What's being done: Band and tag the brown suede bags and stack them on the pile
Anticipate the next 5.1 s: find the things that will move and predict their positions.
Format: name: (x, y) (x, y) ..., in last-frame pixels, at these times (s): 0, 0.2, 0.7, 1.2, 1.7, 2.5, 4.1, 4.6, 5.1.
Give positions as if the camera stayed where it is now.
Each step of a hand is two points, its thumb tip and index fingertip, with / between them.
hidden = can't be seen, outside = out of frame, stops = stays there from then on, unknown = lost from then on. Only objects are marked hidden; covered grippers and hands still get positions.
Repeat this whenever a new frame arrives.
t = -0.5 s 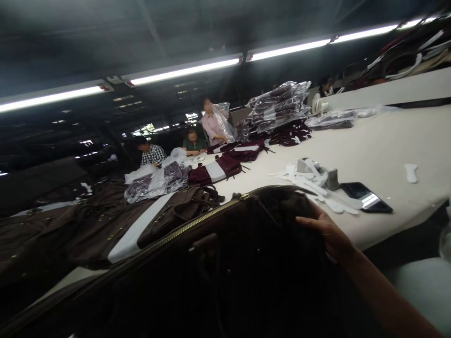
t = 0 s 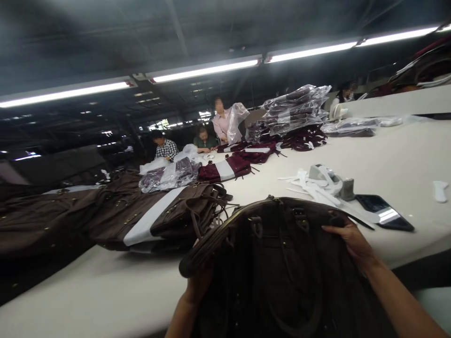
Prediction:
brown suede bag without band: (278, 277) (279, 283) (275, 275) (281, 271) (281, 265) (284, 264) (276, 268) (265, 246) (249, 278)
right hand: (323, 226)/(327, 213) (324, 228)/(325, 217) (308, 197)/(312, 193) (296, 206)/(298, 203) (293, 199)/(293, 197) (294, 202)/(295, 199) (304, 208)/(304, 207) (297, 250)/(286, 234) (301, 240)/(295, 233)

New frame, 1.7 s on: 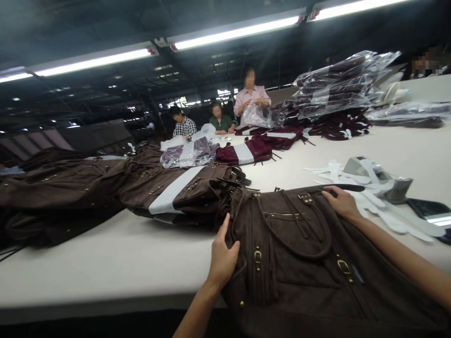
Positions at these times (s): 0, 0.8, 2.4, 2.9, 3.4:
brown suede bag without band: (303, 258) (309, 259) (302, 263) (298, 241) (272, 267)
left hand: (237, 240)/(229, 213) (238, 265)/(260, 242) unknown
right hand: (323, 192)/(323, 190) (326, 196)/(327, 193) (347, 204)/(344, 204) (340, 252)/(324, 232) (344, 242)/(335, 232)

